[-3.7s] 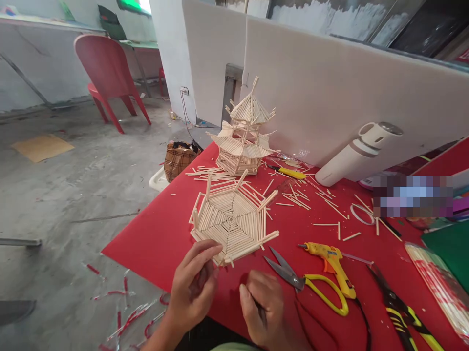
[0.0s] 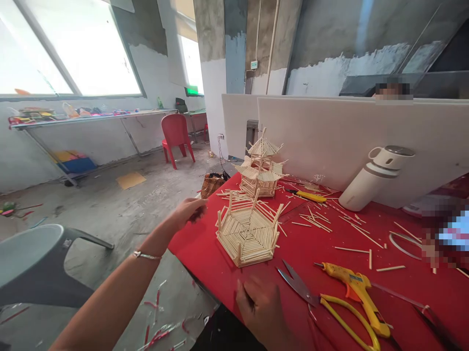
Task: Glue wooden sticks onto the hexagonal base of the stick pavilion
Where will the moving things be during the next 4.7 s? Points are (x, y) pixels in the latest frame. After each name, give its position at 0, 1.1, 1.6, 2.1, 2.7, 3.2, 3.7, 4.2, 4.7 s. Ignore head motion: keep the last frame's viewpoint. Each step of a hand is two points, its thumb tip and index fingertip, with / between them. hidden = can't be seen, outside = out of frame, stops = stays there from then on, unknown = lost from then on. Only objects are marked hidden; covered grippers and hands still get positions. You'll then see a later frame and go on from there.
left hand: (209, 201)/(207, 212) (188, 238)/(189, 240) (211, 252)/(209, 250) (230, 266)/(231, 267) (235, 266)/(237, 278) (235, 267)/(237, 278) unknown
right hand: (241, 283)/(246, 303) (187, 328)/(182, 329) (217, 330)/(210, 329) (253, 284)/(248, 283) (246, 267)/(244, 268) (245, 268)/(243, 268) (240, 276)/(237, 284) (251, 267)/(247, 269) (237, 269)/(233, 279)

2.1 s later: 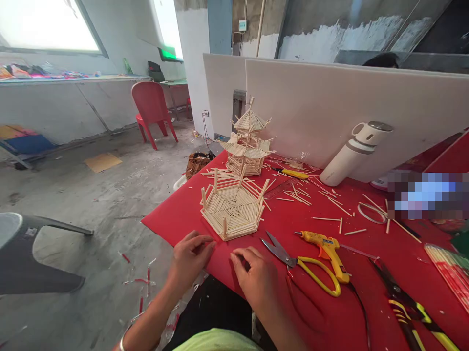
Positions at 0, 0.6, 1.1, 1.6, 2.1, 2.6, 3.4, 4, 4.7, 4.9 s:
left hand: (214, 241)/(215, 243) (219, 241)/(221, 252) (220, 242)/(222, 252) unknown
right hand: (236, 256)/(232, 255) (230, 241)/(228, 243) (229, 242)/(228, 243) (225, 250)/(221, 257) (235, 241)/(231, 244) (221, 244)/(217, 254) (191, 292)/(188, 300) (227, 243)/(227, 244) (221, 273)/(212, 282) (215, 273)/(207, 274)

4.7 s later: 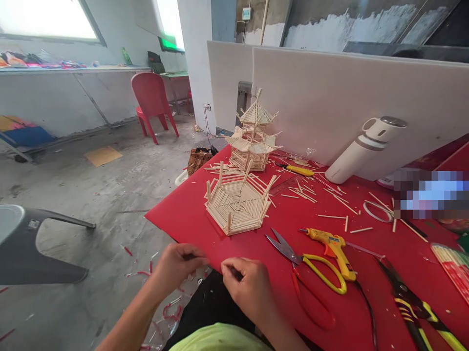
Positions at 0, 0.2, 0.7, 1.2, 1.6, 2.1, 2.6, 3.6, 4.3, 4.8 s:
left hand: (209, 260)/(207, 265) (179, 261)/(176, 269) (165, 253)/(165, 255) (203, 216)/(206, 212) (203, 209)/(208, 209) (168, 228)/(168, 240) (171, 238)/(175, 238) (190, 240)/(186, 252) (239, 254)/(245, 253) (241, 265)/(243, 276)
right hand: (226, 269)/(218, 278) (220, 268)/(212, 269) (200, 272)/(202, 276) (215, 270)/(208, 270) (211, 262)/(205, 265) (210, 264)/(204, 264) (210, 266)/(204, 267) (259, 241)/(255, 247) (273, 230)/(269, 237) (262, 250)/(267, 261)

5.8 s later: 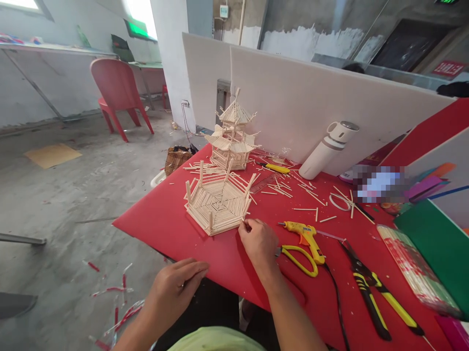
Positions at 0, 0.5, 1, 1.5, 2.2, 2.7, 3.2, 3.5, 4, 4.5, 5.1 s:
left hand: (205, 270)/(211, 271) (220, 260)/(235, 250) (220, 275)/(221, 280) (204, 288)/(204, 306) (223, 264)/(236, 253) (206, 306)/(204, 319) (166, 260)/(165, 255) (176, 221)/(172, 214) (141, 230)/(135, 225) (162, 253)/(162, 255) (225, 231)/(223, 252)
right hand: (246, 224)/(244, 227) (244, 245)/(239, 249) (244, 245)/(237, 230) (236, 256)/(235, 258) (234, 256)/(230, 263) (260, 216)/(258, 216) (257, 221)/(250, 212) (249, 224)/(247, 205) (213, 254)/(205, 236) (225, 223)/(225, 222) (227, 234)/(222, 238)

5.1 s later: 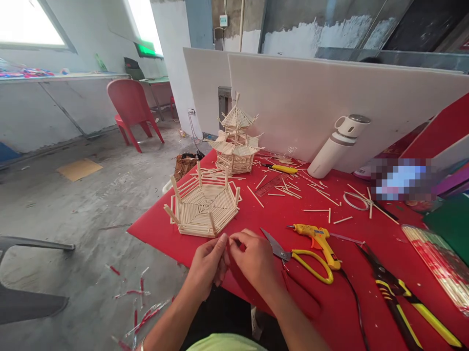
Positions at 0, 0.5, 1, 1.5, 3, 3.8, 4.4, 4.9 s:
left hand: (230, 236)/(230, 258) (230, 252)/(224, 262) (228, 249)/(226, 264) (224, 265)/(220, 267) unknown
right hand: (233, 238)/(229, 243) (235, 220)/(233, 218) (233, 221)/(229, 223) (227, 266)/(227, 276) (246, 230)/(242, 219) (244, 220)/(243, 200) (234, 252)/(232, 233) (242, 223)/(242, 217)

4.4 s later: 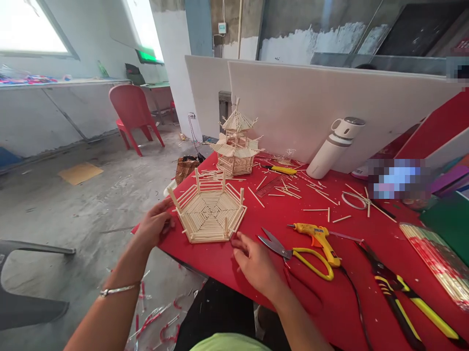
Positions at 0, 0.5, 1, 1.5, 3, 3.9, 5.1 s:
left hand: (173, 219)/(177, 203) (202, 255)/(202, 253) (223, 258)/(226, 259) (224, 260)/(226, 261) (218, 265)/(216, 268) (211, 241)/(211, 243) (166, 328)/(161, 339)
right hand: (237, 250)/(234, 232) (244, 222)/(244, 217) (241, 215)/(243, 217) (239, 221)/(242, 219) (235, 284)/(236, 297) (232, 251)/(230, 254) (236, 247)/(234, 249)

